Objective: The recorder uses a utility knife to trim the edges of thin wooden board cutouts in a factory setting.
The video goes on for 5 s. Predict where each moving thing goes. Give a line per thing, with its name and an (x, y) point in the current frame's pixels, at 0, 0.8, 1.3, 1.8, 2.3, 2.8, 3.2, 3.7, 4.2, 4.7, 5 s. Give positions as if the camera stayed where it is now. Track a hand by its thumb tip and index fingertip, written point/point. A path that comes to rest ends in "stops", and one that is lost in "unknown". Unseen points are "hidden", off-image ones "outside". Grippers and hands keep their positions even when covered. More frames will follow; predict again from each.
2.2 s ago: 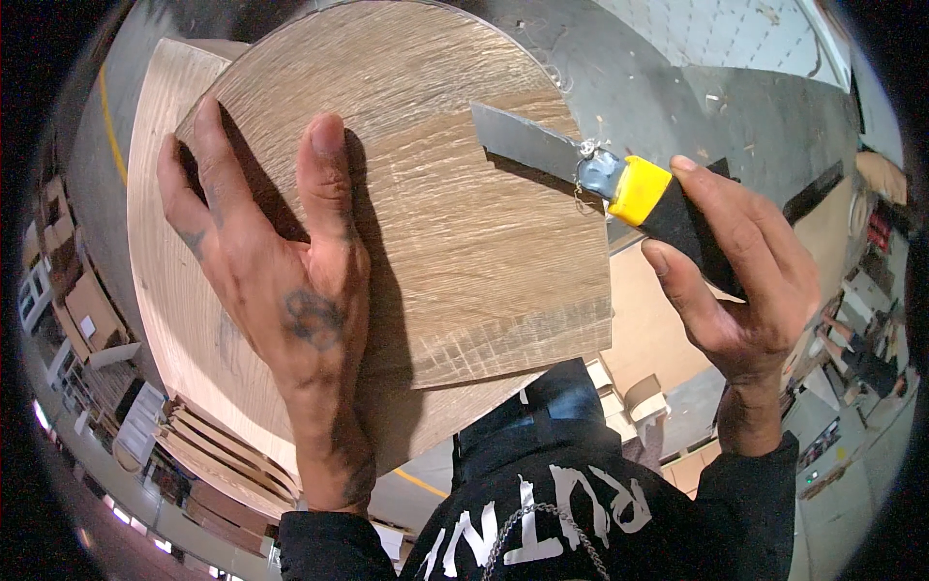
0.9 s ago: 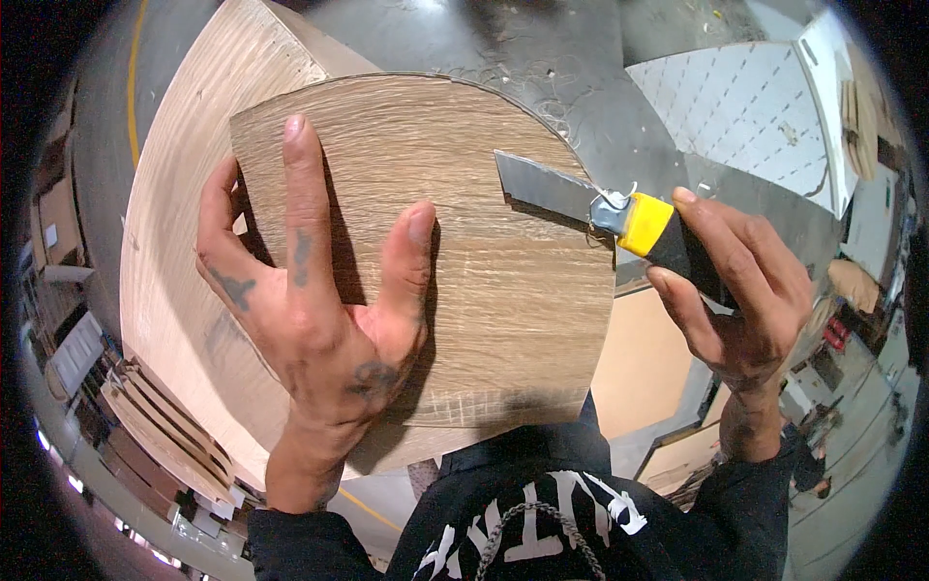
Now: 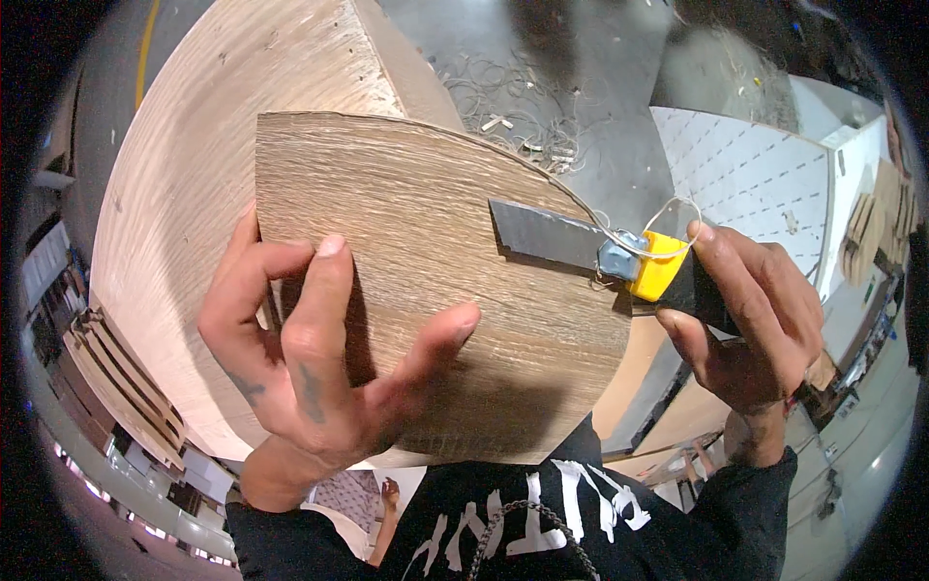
yellow and black utility knife: (653, 266) (609, 186) (480, 110) hidden (733, 292) (693, 320) (660, 213) (635, 159) (603, 102) (564, 49) (532, 42)
rounded wood-grain board cutout: (443, 283) (431, 287) (421, 279) (428, 288) (491, 332) (513, 372) (487, 334) (487, 326) (509, 320) (554, 356) (552, 356)
left hand: (433, 313)/(340, 235) (489, 366)/(401, 265) (485, 345)/(407, 297) (503, 318)/(424, 214) (526, 299)/(530, 196) (604, 364)/(633, 307) (446, 234)/(380, 143) (454, 210)/(378, 120) (520, 228)/(388, 160) (571, 284)/(501, 183) (575, 288)/(504, 183)
right hand: (656, 314)/(695, 223) (632, 237)/(627, 105) (531, 161)/(480, 24) unknown

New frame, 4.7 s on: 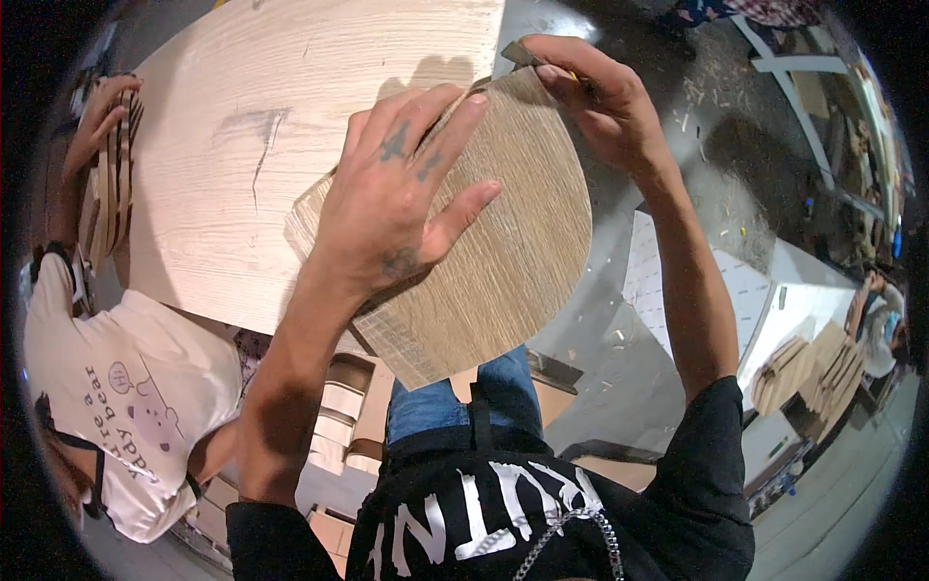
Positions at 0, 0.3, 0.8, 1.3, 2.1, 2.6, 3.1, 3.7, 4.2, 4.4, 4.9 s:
yellow and black utility knife: (549, 67) (534, 57) (530, 54) (536, 66) (559, 95) (547, 186) (594, 81) (566, 28) (535, 312) (568, 285) (429, 397)
rounded wood-grain board cutout: (457, 232) (456, 230) (457, 228) (459, 226) (430, 202) (387, 136) (390, 141) (409, 156) (407, 167) (405, 178) (402, 188)
left hand: (490, 189)/(478, 100) (491, 192)/(480, 104) (489, 194)/(480, 104) (477, 191)/(478, 108) (444, 168)/(445, 83) (406, 95)/(407, 28) (406, 86)/(407, 28) (429, 103)/(429, 40) (433, 106)/(426, 47) (432, 107)/(429, 52) (434, 108)/(429, 55)
right hand: (543, 79)/(518, 51) (551, 83)/(524, 51) (546, 78)/(519, 48) (546, 74)/(525, 50) (527, 91)/(496, 62) (497, 198)/(478, 161) (537, 88)/(499, 57) (516, 36)/(478, 16) (466, 310)/(452, 276) (519, 262)/(507, 217) (392, 368)/(382, 341)

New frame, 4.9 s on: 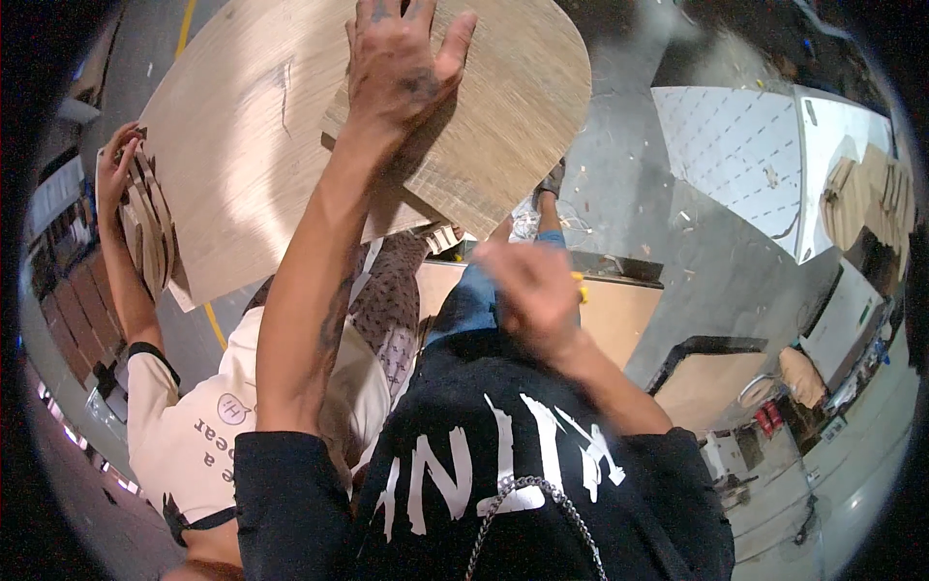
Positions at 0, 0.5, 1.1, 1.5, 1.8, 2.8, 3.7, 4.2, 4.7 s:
yellow and black utility knife: (559, 283) (599, 163) (612, 165) (605, 228) (591, 378) (652, 205) (593, 145) (594, 142) (597, 138)
rounded wood-grain board cutout: (464, 99) (459, 86) (412, 80) (425, 58) (426, 56) (444, 25) (455, 38) stops
left hand: (465, 24)/outside (553, 200)/(555, 120) outside outside (464, 4)/outside (356, 24)/outside outside outside (414, 6)/outside
right hand: (512, 272)/(497, 245) (597, 114)/(576, 105) (550, 122)/(556, 125) (577, 153)/(564, 152) (564, 399)/(557, 376) (660, 220)/(643, 196) (592, 190)/(614, 145) (600, 188)/(615, 140) (609, 183)/(618, 133)

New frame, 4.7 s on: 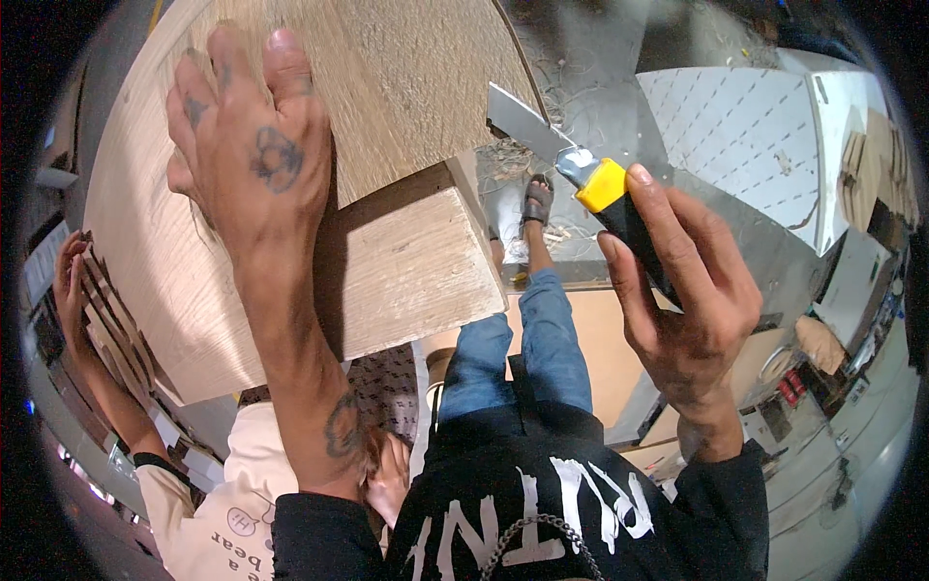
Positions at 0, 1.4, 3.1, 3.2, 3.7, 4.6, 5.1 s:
yellow and black utility knife: (601, 186) (587, 139) (610, 85) (614, 144) (607, 181) (602, 166) (591, 150)
rounded wood-grain board cutout: (370, 73) (352, 81) (341, 65) (339, 68) (356, 76) (362, 77) (354, 85)
left hand: (298, 40)/(228, 29) (293, 50)/(218, 43) (291, 61)/(234, 35) (285, 59)/(228, 32) (285, 55)/(221, 33) (289, 53)/(222, 42) (276, 58)/(217, 42)
right hand: (621, 247)/(634, 179) (623, 203)/(616, 118) (651, 124)/(610, 52) (640, 191)/(626, 101) (620, 222)/(626, 140) (620, 217)/(624, 128) (613, 200)/(615, 108)

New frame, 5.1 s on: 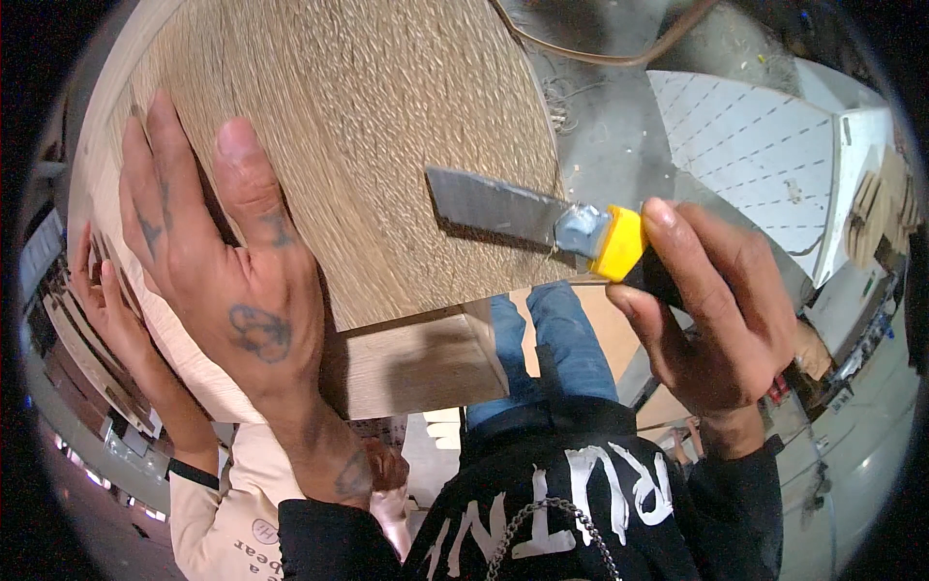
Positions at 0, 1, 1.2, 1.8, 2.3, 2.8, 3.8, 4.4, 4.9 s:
yellow and black utility knife: (615, 244) (623, 230) (624, 200) (624, 246) (625, 243) (624, 236) (622, 207) (638, 164) (651, 228)
rounded wood-grain board cutout: (348, 142) (360, 138) (359, 137) (354, 136) (359, 136) (364, 137) hidden (354, 110) (345, 119)
right hand: (627, 294)/(653, 209) (625, 284)/(656, 190) (628, 265)/(660, 162) (628, 297)/(659, 206) (623, 293)/(659, 200) (624, 288)/(657, 192) (622, 270)/(656, 164) (633, 233)/(659, 123) (636, 274)/(672, 181)

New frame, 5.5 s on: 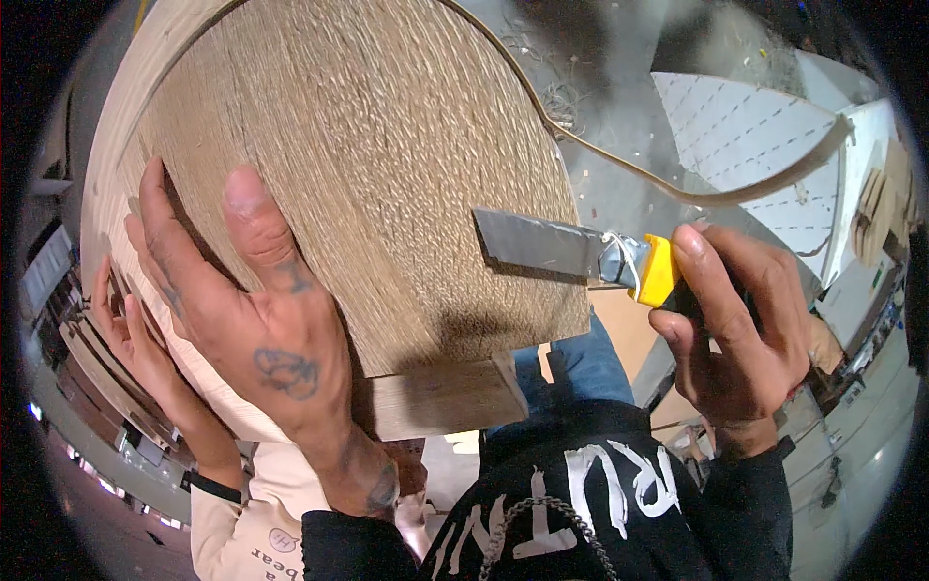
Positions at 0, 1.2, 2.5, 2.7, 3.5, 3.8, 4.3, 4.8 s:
yellow and black utility knife: (652, 270) (633, 255) (629, 214) (633, 204) (755, 229) (694, 280) (656, 186) (653, 166)
rounded wood-grain board cutout: (363, 182) (369, 176) (363, 180) (367, 181) (373, 174) (366, 172) (373, 163) (382, 162)
left hand: (252, 168)/(170, 164) (245, 168)/(166, 158) (157, 234)/(133, 204) (153, 250)/(135, 217) (144, 243)/(125, 219) (265, 163)/(176, 157) (153, 230)/(115, 199) (147, 250)/(118, 214)
right hand: (651, 318)/(682, 229) (632, 310)/(661, 212) (632, 279)/(660, 168) (635, 263)/(660, 154) (802, 248)/(688, 226) (673, 336)/(711, 241) (663, 252)/(693, 167) (662, 233)/(688, 147)

